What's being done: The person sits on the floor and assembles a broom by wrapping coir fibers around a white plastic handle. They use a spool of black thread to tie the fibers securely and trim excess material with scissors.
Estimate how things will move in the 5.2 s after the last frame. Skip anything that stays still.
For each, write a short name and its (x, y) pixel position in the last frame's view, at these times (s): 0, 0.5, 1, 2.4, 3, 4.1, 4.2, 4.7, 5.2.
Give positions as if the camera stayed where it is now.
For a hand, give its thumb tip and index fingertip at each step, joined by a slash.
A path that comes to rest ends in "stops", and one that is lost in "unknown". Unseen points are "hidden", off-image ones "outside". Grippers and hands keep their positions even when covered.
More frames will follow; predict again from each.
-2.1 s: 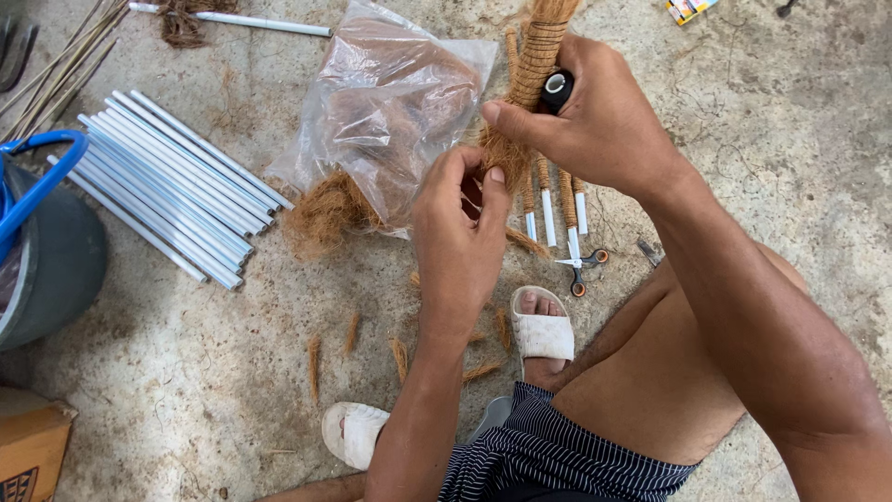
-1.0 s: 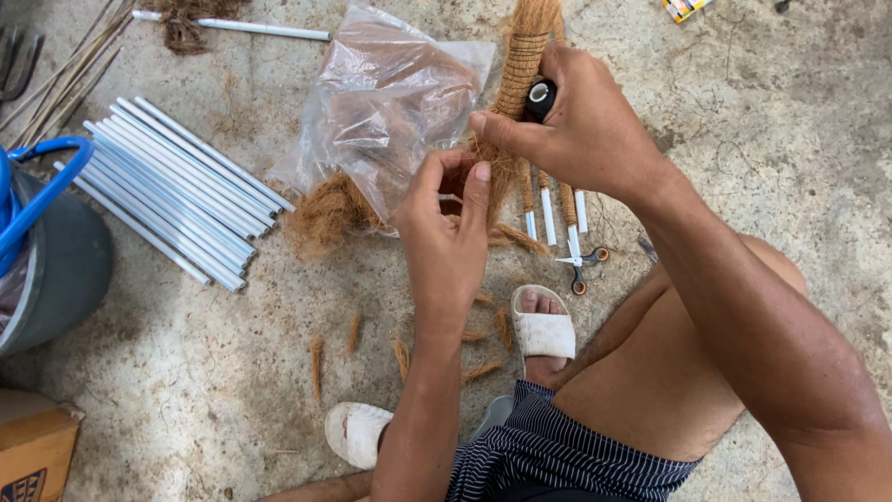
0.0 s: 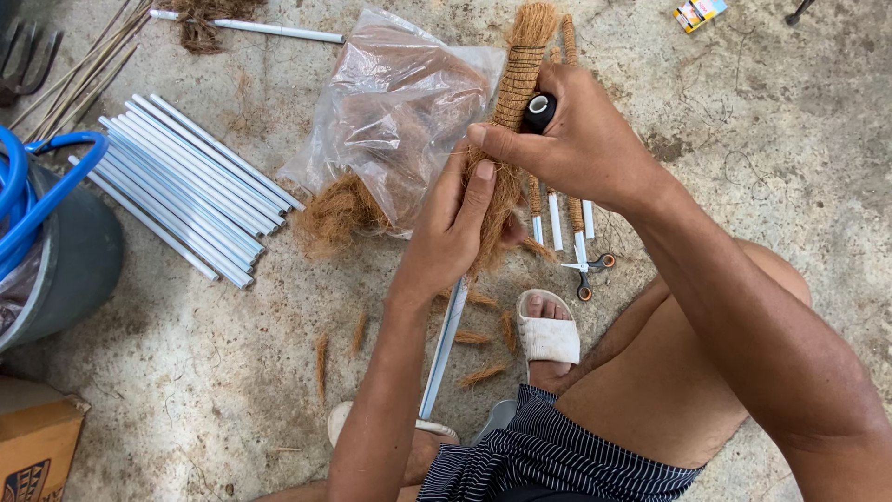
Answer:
white plastic handle wrapped with coir: (482, 188) (475, 192) (463, 195) (373, 353) (373, 441) (323, 316) (328, 339) (323, 429) (335, 426)
spool of black thread: (539, 110) (532, 112) (527, 119) hidden (440, 317) (423, 354) (418, 355) (380, 363) (270, 221)
left hand: (483, 168)/(490, 138) (490, 176)/(486, 159) (484, 174)/(480, 143) (442, 342)/(435, 295) (442, 460)/(433, 403) (365, 306)/(370, 278) (387, 319)/(394, 287) (413, 409)/(410, 373) (306, 456)/(400, 425)
right hand: (480, 140)/(499, 119) (472, 140)/(497, 137) (468, 153)/(503, 150) (440, 303)/(492, 282) (392, 353)/(471, 353) (394, 323)/(398, 309) (387, 336)/(408, 322) (341, 367)/(352, 351) (234, 305)/(286, 311)

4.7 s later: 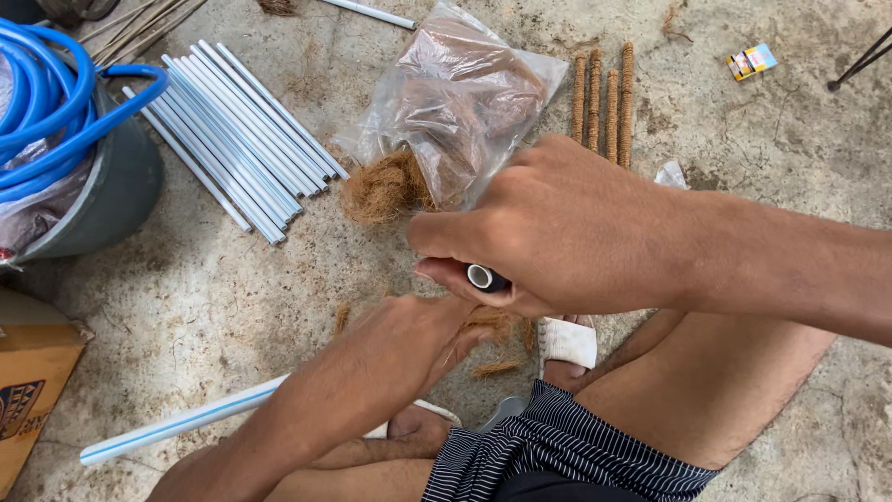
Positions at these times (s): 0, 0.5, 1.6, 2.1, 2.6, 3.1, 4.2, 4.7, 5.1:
white plastic handle wrapped with coir: (390, 351) (459, 312) (395, 172) (388, 232) (366, 310) (405, 335) (371, 193) (386, 243) (387, 292)
spool of black thread: (486, 278) (449, 112) (527, 157) (490, 286) (467, 248) (467, 216) (473, 220) (464, 276) (456, 226)
left hand: (485, 342)/(476, 317) (445, 322)/(505, 330) (405, 174)/(425, 168) (444, 229)/(436, 178) (469, 285)/(455, 270) (488, 351)/(483, 288) (416, 184)/(404, 147) (448, 216)/(449, 204) (478, 284)/(459, 266)
right hand: (450, 274)/(459, 263) (401, 177)/(427, 204) (464, 154)/(461, 187) (476, 247)/(470, 217) (449, 231)/(410, 210) (446, 248)/(409, 233) (448, 198)/(440, 176) (441, 208)/(437, 205) (442, 183)/(375, 186)

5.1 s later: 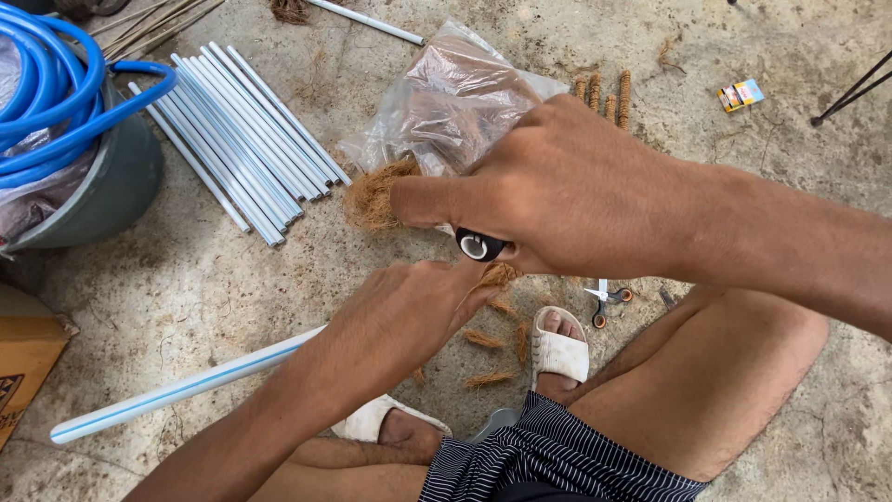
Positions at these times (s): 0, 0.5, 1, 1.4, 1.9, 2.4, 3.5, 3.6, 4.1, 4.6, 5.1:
white plastic handle wrapped with coir: (404, 304) (425, 339) (469, 349) (406, 218) (393, 228) (406, 314) (458, 358) (477, 349) (462, 203) (479, 198) (500, 245)
spool of black thread: (479, 243) (489, 211) (489, 211) (524, 229) (480, 289) (497, 272) (503, 262) (503, 249) (559, 194) (561, 191) (624, 224)
left hand: (491, 299)/(472, 282) (505, 360)/(495, 307) (497, 364)/(491, 320) (444, 228)/(430, 188) (446, 226)/(424, 199) (486, 309)/(471, 290) (515, 381)/(494, 332) (519, 367)/(496, 325) (484, 202)/(484, 202) (502, 200)/(494, 166) (535, 246)/(547, 217)
right hand: (468, 204)/(409, 204) (466, 227)/(452, 220) (458, 241)/(448, 247) (482, 227)/(475, 231) (476, 255)/(468, 242) (483, 301)/(445, 253) (485, 311)/(461, 299) (478, 300)/(462, 294) (543, 187)/(484, 163) (514, 182)/(522, 208) (567, 244)/(537, 213)

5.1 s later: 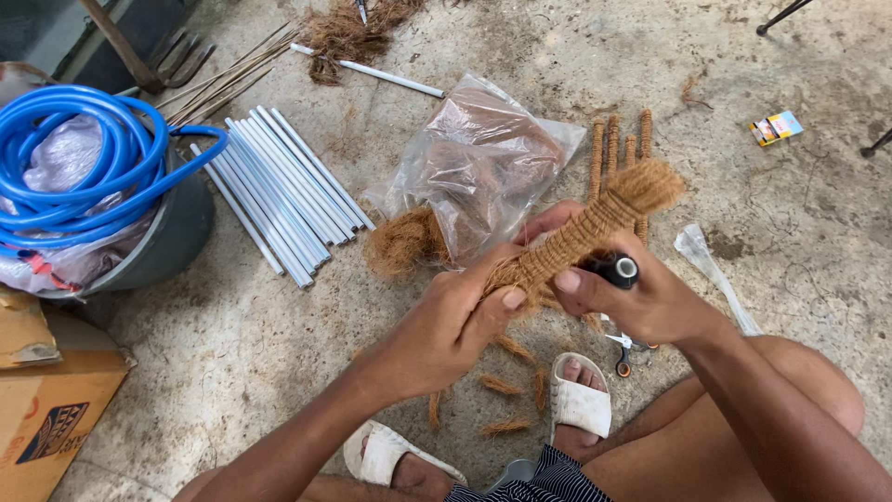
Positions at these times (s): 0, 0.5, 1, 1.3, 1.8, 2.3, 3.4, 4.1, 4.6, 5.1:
white plastic handle wrapped with coir: (495, 289) (441, 333) (476, 367) (488, 403) (460, 386) (458, 342) (428, 287) (460, 388) (489, 400) (451, 194)
spool of black thread: (617, 269) (548, 330) (594, 234) (556, 174) (651, 332) (536, 224) (568, 361) (595, 335) (525, 275) (522, 206)
left hand: (522, 292)/(542, 261) (520, 319)/(517, 321) (507, 379)/(521, 347) (535, 415)/(537, 403) (517, 398)/(539, 358) (497, 368)/(500, 320) (476, 303)/(473, 247) (527, 421)/(516, 359) (520, 418)/(501, 379) (467, 197)/(461, 166)
right hand: (561, 288)/(534, 257) (556, 350)/(521, 325) (581, 254)/(587, 263) (541, 239)/(548, 248) (545, 326)/(549, 344) (505, 251)/(509, 257) (541, 312)/(505, 292) (565, 360)/(561, 348) (479, 319)/(486, 333) (480, 188)/(470, 198)

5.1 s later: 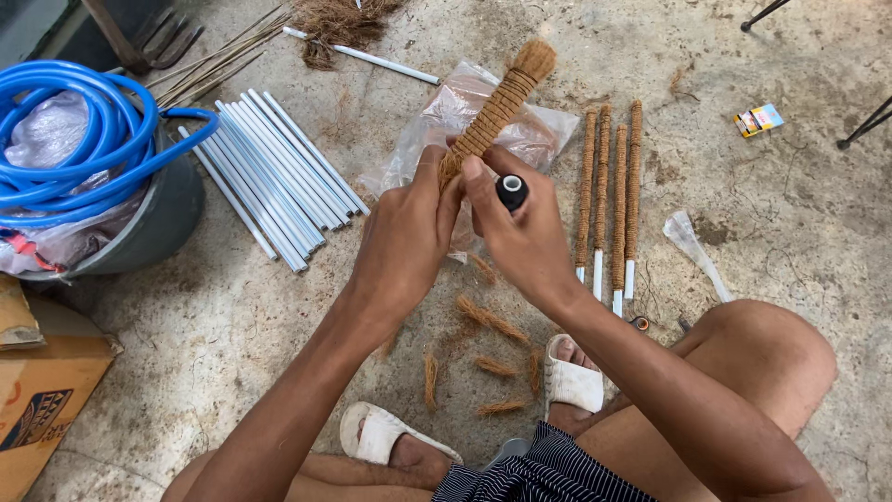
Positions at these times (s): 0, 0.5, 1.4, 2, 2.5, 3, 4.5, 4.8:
white plastic handle wrapped with coir: (440, 179) (436, 169) (414, 302) (434, 344) (457, 228) (459, 213) (621, 180) (656, 157)
spool of black thread: (511, 191) (534, 181) (506, 263) (519, 270) (562, 217) (546, 209) (709, 185) (734, 180)
left hand: (457, 182)/(450, 151) (450, 162)/(453, 141) (500, 285)/(483, 285) (499, 356)/(485, 356) (475, 235)/(484, 217) (485, 224)/(476, 193) (472, 301)/(472, 289) (477, 317)/(479, 306)
right hand: (470, 172)/(460, 183) (495, 171)/(487, 174) (495, 271)/(469, 239) (481, 304)/(465, 288) (510, 214)/(493, 190) (508, 187)/(508, 222) (670, 155)/(667, 174) (776, 155)/(750, 205)

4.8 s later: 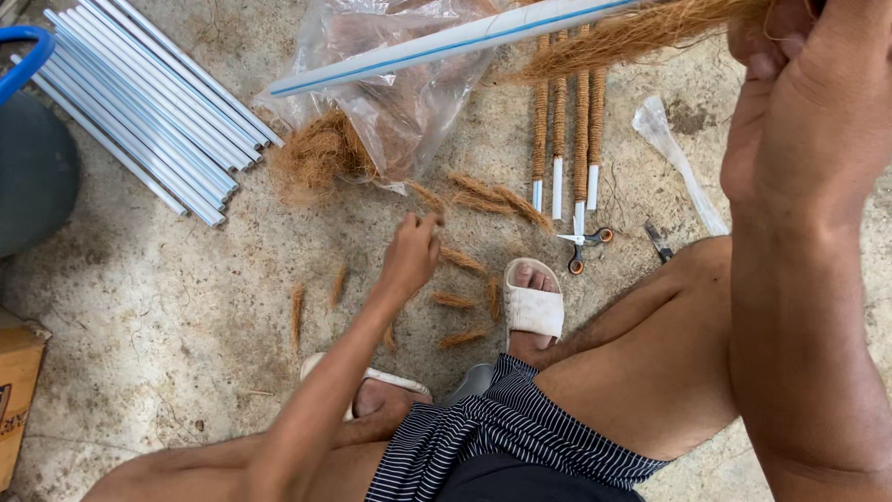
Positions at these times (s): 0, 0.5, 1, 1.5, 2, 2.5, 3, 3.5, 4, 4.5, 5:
white plastic handle wrapped with coir: (655, 11) outside outside (589, 78) (568, 91) (540, 96) (517, 111) (508, 109) (476, 96) (436, 54) (522, 359)
spool of black thread: (778, 51) (851, 26) outside (776, 55) (735, 67) (720, 62) (693, 69) (677, 82) (643, 78) (589, 105) (611, 126)
small tuft of coir fiber: (428, 198) (437, 172) (370, 201) hidden hidden hidden hidden hidden hidden hidden hidden
left hand: (440, 236)/(441, 222) (437, 193)/(437, 187) (398, 206)/(386, 188) (531, 157)/(521, 126) (562, 113)/(559, 82) (591, 142)/(576, 95) (558, 125)/(562, 32) (554, 131)/(550, 25) (549, 94)/(516, 71) (448, 13)/(469, 60) (556, 367)/(537, 349)
right hand: outside/(788, 83) outside/(808, 54) outside outside/(713, 20) (684, 2)/(662, 40) outside/(654, 37) (642, 15)/(629, 57) (572, 56)/(578, 50) (581, 37)/(574, 80) (544, 74)/(525, 106) (530, 132)/(534, 174)

